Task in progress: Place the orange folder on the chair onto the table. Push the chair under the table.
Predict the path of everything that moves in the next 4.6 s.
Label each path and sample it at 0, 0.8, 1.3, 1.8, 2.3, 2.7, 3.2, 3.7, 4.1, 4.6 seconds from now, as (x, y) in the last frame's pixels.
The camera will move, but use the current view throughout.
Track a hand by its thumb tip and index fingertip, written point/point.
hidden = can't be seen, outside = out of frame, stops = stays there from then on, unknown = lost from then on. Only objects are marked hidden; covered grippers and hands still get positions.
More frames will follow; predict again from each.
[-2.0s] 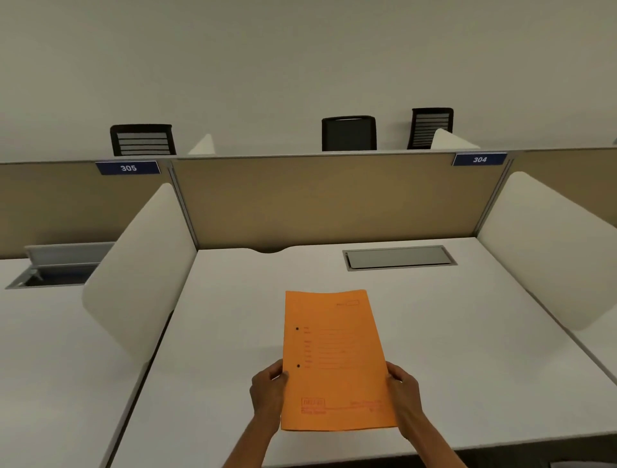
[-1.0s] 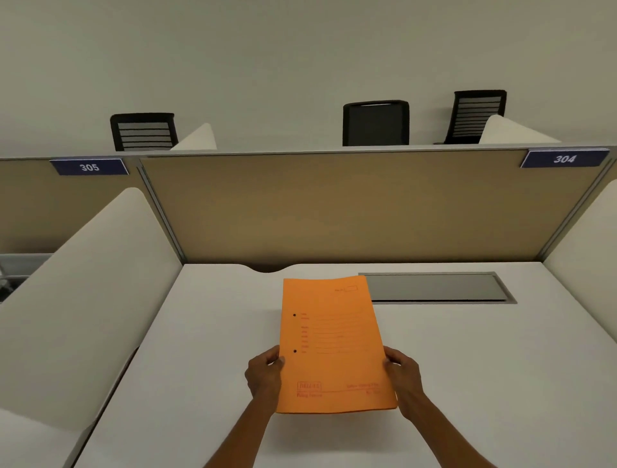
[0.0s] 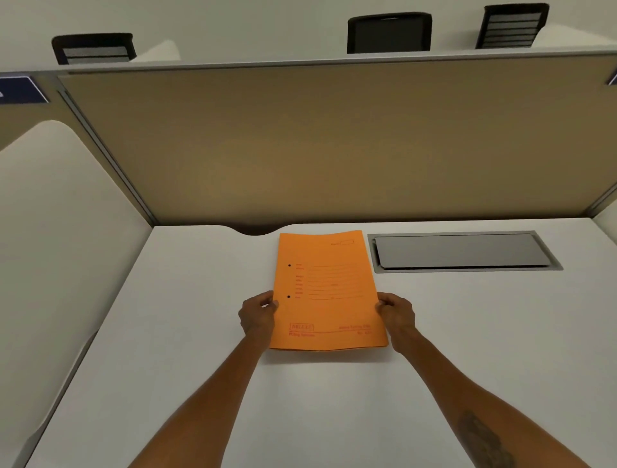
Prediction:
left hand: (275, 302)/(271, 294) (275, 289)/(272, 284) (275, 290)/(277, 308) (293, 311)/(287, 298) (325, 356)/(303, 304) (324, 405)/(295, 341) outside unknown
right hand: (384, 306)/(372, 297) (375, 295)/(375, 286) (368, 293)/(370, 285) (365, 321)/(370, 297) (373, 339)/(377, 305) (376, 386)/(389, 339) outside outside unknown

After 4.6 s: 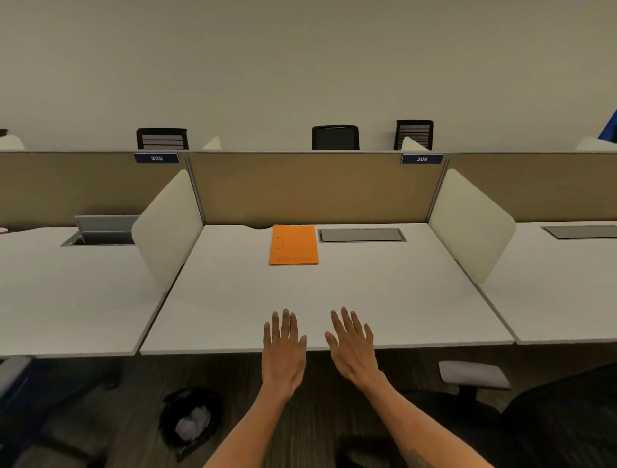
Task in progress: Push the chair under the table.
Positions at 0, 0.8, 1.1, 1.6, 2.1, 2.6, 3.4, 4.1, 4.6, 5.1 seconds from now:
black office chair with gray armrests: (501, 429) (501, 429) (501, 429) (501, 429) (501, 429) (501, 429) (501, 429) (501, 429) outside outside
left hand: (302, 335)/(288, 310) (356, 408)/(332, 377) outside/(366, 430) outside outside outside outside outside outside outside
right hand: (329, 332)/(336, 308) (383, 405)/(386, 370) (422, 458)/(421, 413) outside outside outside outside outside outside outside

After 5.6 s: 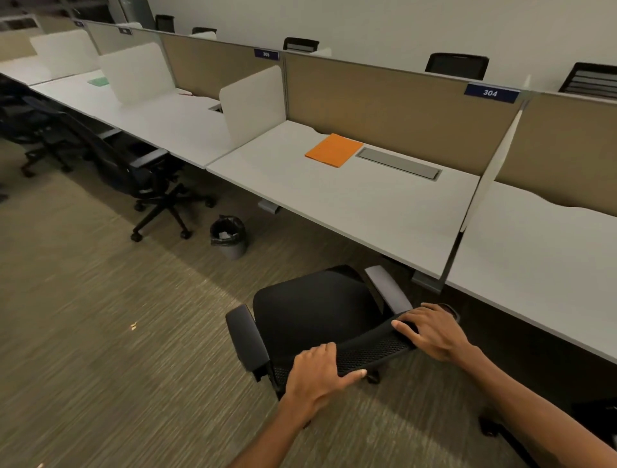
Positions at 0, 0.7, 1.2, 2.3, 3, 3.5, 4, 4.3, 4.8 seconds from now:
black office chair with gray armrests: (328, 333) (307, 313) (287, 292) (266, 238) (256, 219) (252, 206) (252, 196) (252, 193) (251, 189)
left hand: (367, 370)/(335, 355) (289, 314)/(273, 317) (247, 276)/(236, 286) (228, 210)/(226, 221) (230, 187)/(222, 195) (233, 175)/(223, 181) (237, 167)/(228, 172) (240, 165)/(229, 170) (242, 165)/(232, 170)
right hand: (397, 319)/(395, 321) (339, 299)/(348, 309) (302, 277)/(316, 293) (269, 220)/(280, 240) (263, 199)/(269, 218) (262, 187)/(265, 205) (265, 180)/(266, 197) (267, 177)/(268, 195) (269, 176)/(271, 193)

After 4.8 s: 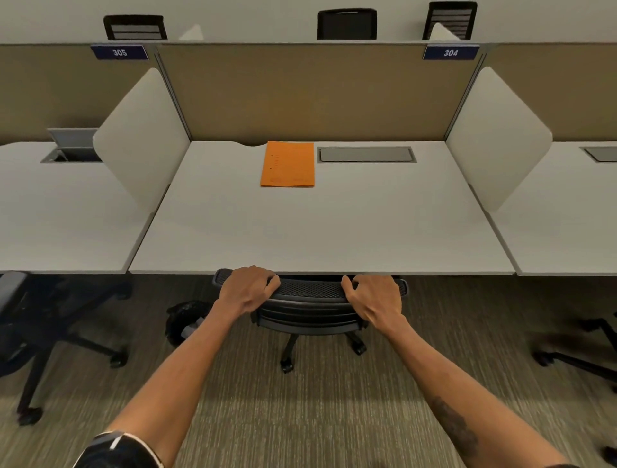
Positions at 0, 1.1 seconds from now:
black office chair with gray armrests: (308, 304) (311, 320)
left hand: (277, 274)/(263, 291) (275, 297)/(272, 276)
right hand: (345, 277)/(365, 303) (355, 295)/(368, 281)

